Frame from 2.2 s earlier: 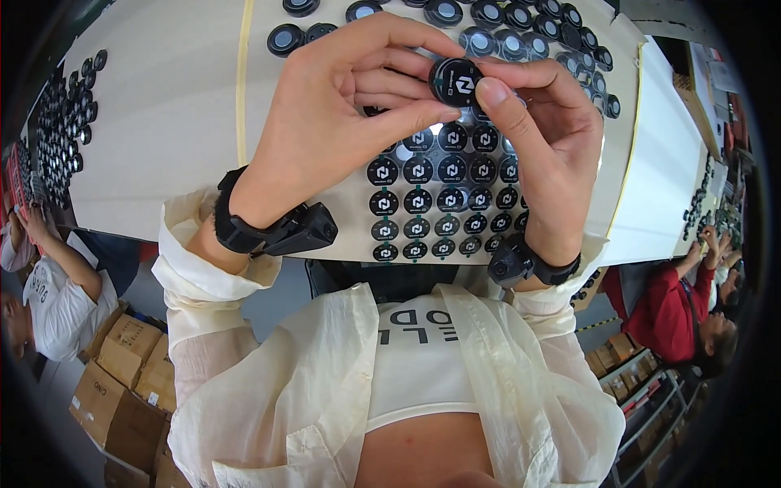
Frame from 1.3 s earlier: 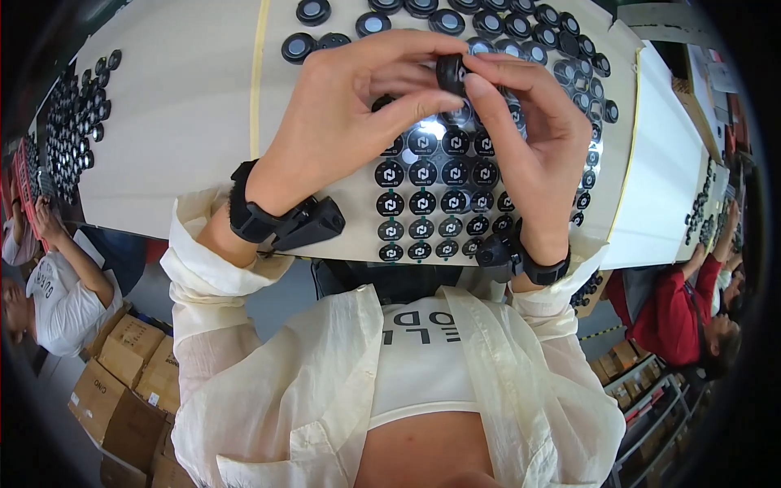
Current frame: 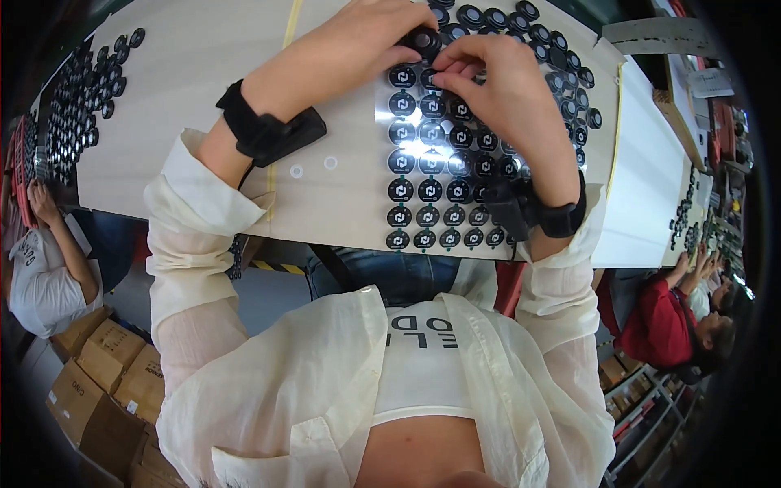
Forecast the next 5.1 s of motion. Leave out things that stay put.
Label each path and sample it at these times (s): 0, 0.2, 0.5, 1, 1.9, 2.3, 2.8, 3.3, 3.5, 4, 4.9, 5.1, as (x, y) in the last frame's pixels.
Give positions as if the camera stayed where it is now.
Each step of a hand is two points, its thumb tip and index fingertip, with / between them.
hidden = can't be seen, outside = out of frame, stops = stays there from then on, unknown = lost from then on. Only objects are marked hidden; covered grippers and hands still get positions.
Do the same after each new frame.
round black plastic disc: (422, 41) (422, 34) (423, 25) (421, 22) (465, 76) (463, 82) (461, 83) (439, 55) hidden hidden hidden hidden
round black logo sticker: (432, 79) (434, 77) (438, 81) (446, 104) (481, 90) (466, 91) (463, 91) (441, 61) hidden hidden hidden hidden
left hand: (407, 47)/(440, 22) (419, 52)/(424, 22) (422, 40)/(416, 14) (423, 39)/(416, 12) (444, 111)/(465, 58) (445, 124)/(467, 67) (444, 122)/(465, 65) (429, 82)/(445, 26) (436, 13)/outside outside (387, 107)/(364, 95) (406, 111)/(392, 107)
right hand: (442, 78)/(444, 58) (442, 68)/(443, 52) (444, 75)/(448, 64) (467, 98)/(467, 92) (498, 94)/(505, 76) (486, 100)/(488, 78) (481, 96)/(483, 80) (463, 95)/(465, 59) (473, 86)/(478, 29) (484, 95)/(484, 67) (415, 94)/(417, 71) (416, 98)/(411, 64)

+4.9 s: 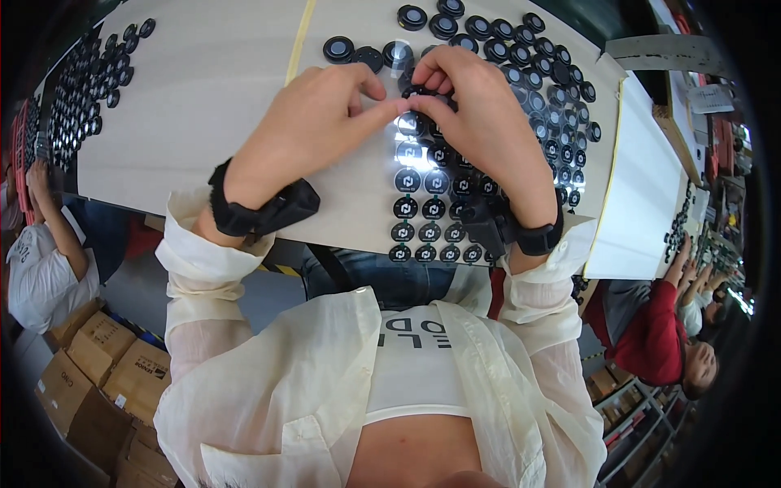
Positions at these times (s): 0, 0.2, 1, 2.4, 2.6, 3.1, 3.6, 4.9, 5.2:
round black plastic disc: hidden hidden (383, 103) (400, 51) (400, 74) (467, 80) (469, 79) (471, 98) (471, 99)
round black logo sticker: hidden (431, 91) (451, 93) (491, 108) (506, 128) (511, 99) (517, 100) (477, 98) (475, 99)
left hand: (395, 110)/(373, 97) (414, 115)/(400, 110) (435, 107)/(438, 100) (399, 56)/(401, 47) (393, 63)/(420, 35) (467, 103)/(483, 43) (460, 98)/(475, 43) (457, 118)/(468, 71) (455, 121)/(468, 70)
right hand: (424, 99)/(427, 76) (425, 103)/(422, 69) (450, 120)/(454, 52) (504, 114)/(515, 104) (521, 128)/(526, 118) (523, 106)/(527, 91) (531, 109)/(536, 91) (496, 106)/(501, 92) (494, 106)/(498, 92)

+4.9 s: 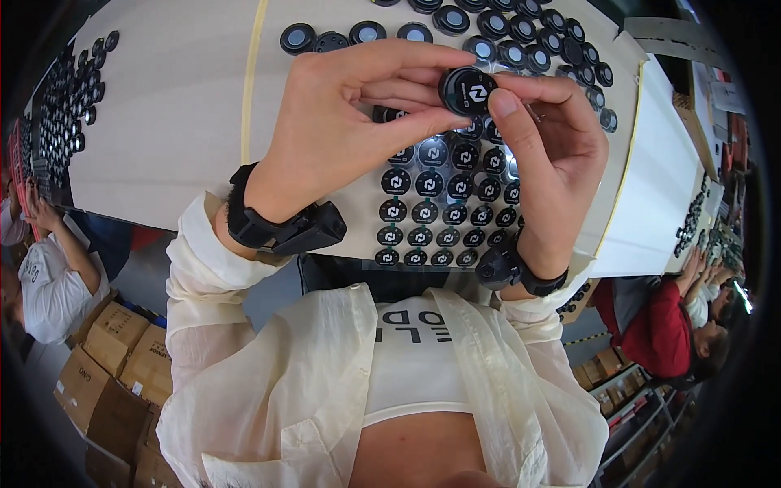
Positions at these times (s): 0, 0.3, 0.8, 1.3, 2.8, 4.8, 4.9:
round black plastic disc: (465, 91) (465, 91) (460, 92) (451, 55) hidden hidden hidden
round black plastic disc: (298, 38) (298, 38) (298, 38) (298, 38) (398, 54) (458, 83) (458, 84)
round black logo sticker: (472, 91) (470, 91) (464, 92) (456, 56) hidden hidden hidden
round black logo sticker: hidden hidden hidden hidden (429, 113) (470, 86) (468, 85)
left hand: (448, 114)/(462, 58) (447, 117)/(462, 56) (448, 114)/(458, 62) (440, 86)/(462, 28) (385, 69)/(447, 50) (446, 112)/(472, 39) (446, 114)/(471, 40)
right hand: (495, 102)/(501, 84) (492, 101)/(498, 83) (484, 105)/(489, 87) (479, 101)/(476, 65) (437, 116)/(440, 92) (487, 99)/(497, 71) (489, 100)/(497, 71)

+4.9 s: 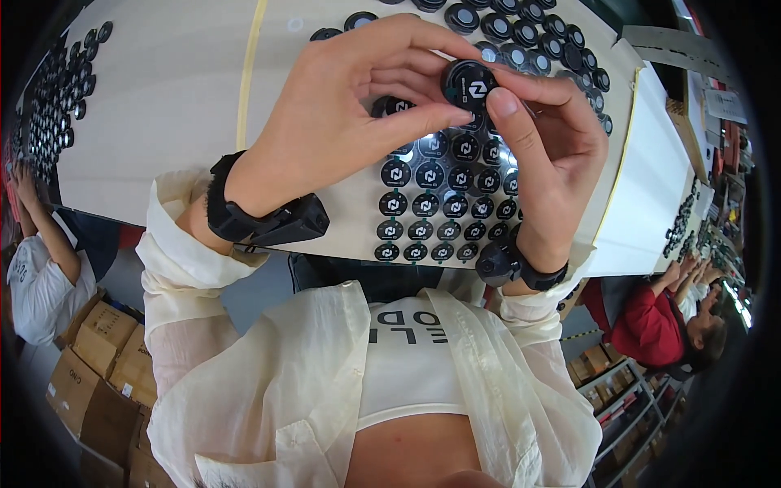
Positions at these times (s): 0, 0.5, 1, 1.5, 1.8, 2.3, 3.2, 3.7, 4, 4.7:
round black plastic disc: (326, 35) (326, 35) (326, 35) (326, 35) (326, 35) hidden hidden hidden (380, 15) (425, 61)
round black logo sticker: hidden hidden hidden (391, 112) (391, 112) (391, 112) (401, 111) (383, 165) (479, 121) (514, 84)
left hand: (449, 115)/(478, 42) (451, 120)/(479, 53) (440, 106)/(470, 52) outside outside (352, 52)/(391, 1) (377, 49)/(412, 10) (364, 46)/(408, 2) (389, 37)/outside (411, 101)/(437, 33)
right hand: (493, 102)/(502, 74) (496, 103)/(506, 76) (476, 95)/(485, 70) (486, 81)/(487, 41) (498, 84)/(499, 53) (449, 105)/(449, 83) (430, 94)/(436, 81) (460, 138)/(466, 136) (502, 111)/(517, 97) (497, 103)/(513, 79)

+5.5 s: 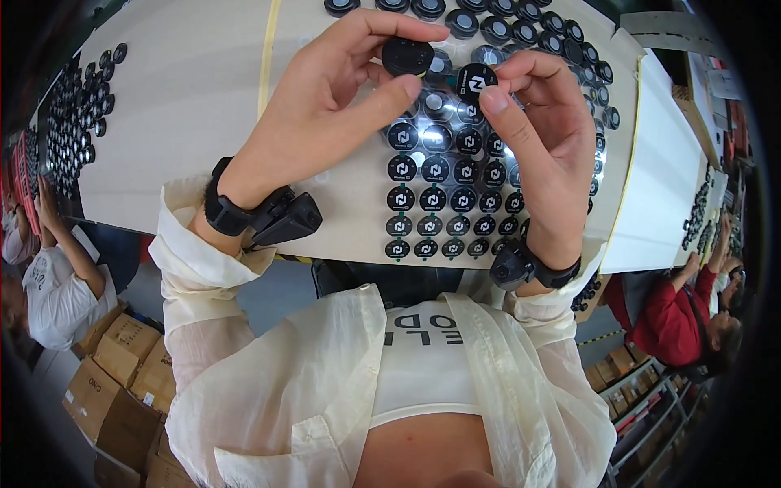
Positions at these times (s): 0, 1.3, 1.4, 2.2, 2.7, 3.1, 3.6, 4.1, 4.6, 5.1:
round black plastic disc: (408, 56) (445, 89) (444, 87) (425, 46) hidden hidden hidden hidden hidden hidden
round black plastic disc: (342, 4) (342, 4) (342, 4) (342, 4) (342, 4) outside (439, 69) (438, 77) (421, 58) (479, 86)
round black logo sticker: (476, 83) (449, 91) (448, 90) (432, 46) hidden hidden hidden hidden hidden hidden
round black logo sticker: hidden hidden hidden hidden hidden hidden (467, 100) (477, 101) (496, 104) (509, 86)
left hand: (418, 90)/(433, 25) (436, 118)/(446, 55) (436, 118)/(445, 55) (428, 60)/(447, 7) outside (325, 2)/outside (418, 81)/(471, 64) (430, 89)/(468, 56) (419, 77)/(470, 40) (453, 102)/(480, 44)
right hand: (483, 102)/(498, 65) (470, 108)/(473, 80) (469, 107)/(472, 79) (455, 90)/(449, 52) (500, 72)/(503, 34) (489, 101)/(491, 80) (480, 95)/(485, 81) (484, 101)/(490, 87) (515, 108)/(523, 103) (518, 101)/(524, 72)

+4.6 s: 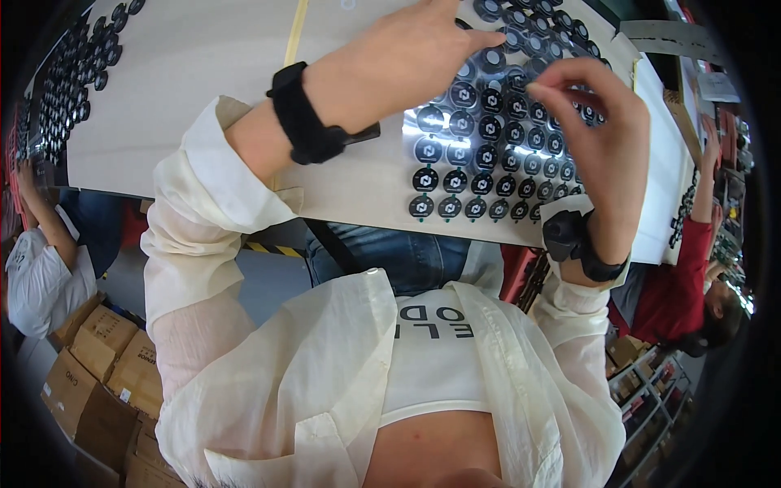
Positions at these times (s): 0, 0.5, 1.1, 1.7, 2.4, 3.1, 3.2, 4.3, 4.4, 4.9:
round black plastic disc: (463, 26) (536, 36) (528, 50) (525, 54) hidden hidden hidden hidden hidden hidden
round black plastic disc: outside outside outside outside outside outside outside hidden hidden (517, 50)
round black logo sticker: (519, 83) (537, 61) (513, 67) (507, 68) hidden hidden hidden hidden hidden hidden
round black logo sticker: hidden hidden hidden hidden hidden hidden hidden (512, 100) (537, 87) (557, 77)
left hand: (445, 54)/(494, 28) (488, 68)/(512, 24) (486, 81)/(502, 35) (482, 87)/(501, 39) outside outside outside (469, 55)/(512, 28) (475, 53)/(515, 28) (496, 65)/(519, 23)
right hand: (536, 88)/(543, 83) (546, 74)/(549, 52) (530, 84)/(536, 64) (523, 83)/(528, 65) (533, 59)/(529, 16) (554, 71)/(552, 45) (541, 89)/(540, 61) (528, 100)/(536, 88) (550, 103)/(559, 93) (564, 84)/(570, 69)

